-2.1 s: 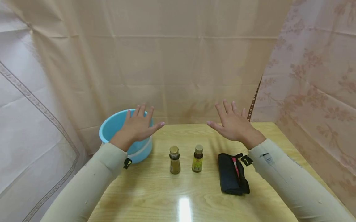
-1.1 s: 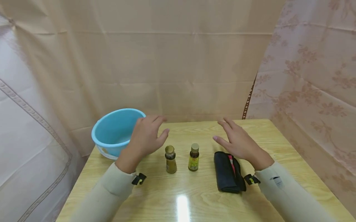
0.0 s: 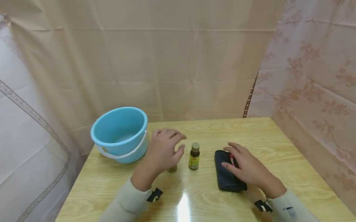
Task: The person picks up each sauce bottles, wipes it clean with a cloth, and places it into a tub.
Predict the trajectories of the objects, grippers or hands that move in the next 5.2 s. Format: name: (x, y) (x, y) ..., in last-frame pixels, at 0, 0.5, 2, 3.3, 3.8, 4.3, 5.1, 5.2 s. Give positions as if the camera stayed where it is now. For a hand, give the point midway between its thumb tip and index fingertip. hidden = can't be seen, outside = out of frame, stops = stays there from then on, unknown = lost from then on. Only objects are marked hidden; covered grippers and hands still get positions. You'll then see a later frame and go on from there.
left hand: (186, 142) (187, 145) (184, 147) (187, 145) (193, 146) stops
right hand: (222, 155) (224, 158) (224, 166) (223, 168) (222, 169) (223, 172) (227, 169) (228, 168)

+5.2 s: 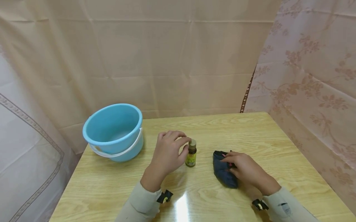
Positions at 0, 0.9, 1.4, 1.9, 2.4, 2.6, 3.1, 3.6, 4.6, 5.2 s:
dark folded cloth with pink tag: (225, 170) (215, 164) (217, 164) (218, 159) (215, 150) (215, 147) (211, 147) stops
right hand: (225, 165) (213, 163) (215, 154) (218, 153) (217, 142) (216, 141) (212, 140) (211, 139) (211, 143) (212, 142)

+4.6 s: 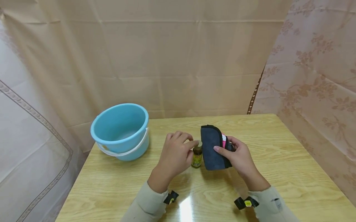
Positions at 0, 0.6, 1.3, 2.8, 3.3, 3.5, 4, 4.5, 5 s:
dark folded cloth with pink tag: (215, 148) (216, 147) (213, 154) (214, 157) (213, 152) (212, 157) (213, 152) (215, 151) (214, 157)
right hand: (217, 144) (219, 143) (215, 149) (215, 151) (214, 147) (213, 151) (215, 147) (216, 146) (214, 150)

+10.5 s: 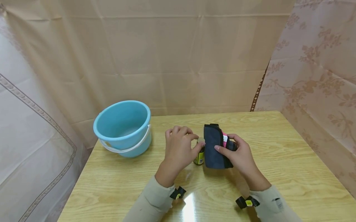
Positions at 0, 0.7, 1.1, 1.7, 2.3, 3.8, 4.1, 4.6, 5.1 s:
dark folded cloth with pink tag: (217, 147) (216, 150) (217, 154) (217, 154) (217, 147) (217, 151) (218, 148) (216, 151) (216, 156)
right hand: (219, 142) (218, 145) (217, 148) (218, 148) (219, 142) (218, 145) (219, 142) (218, 146) (216, 150)

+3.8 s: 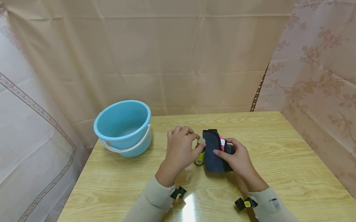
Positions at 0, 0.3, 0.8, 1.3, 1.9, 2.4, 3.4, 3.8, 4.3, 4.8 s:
dark folded cloth with pink tag: (217, 151) (218, 148) (216, 151) (216, 156) (216, 156) (217, 147) (215, 159) (217, 153) (215, 154) (216, 159)
right hand: (218, 145) (219, 142) (218, 146) (216, 150) (218, 149) (217, 141) (216, 153) (220, 147) (218, 147) (215, 151)

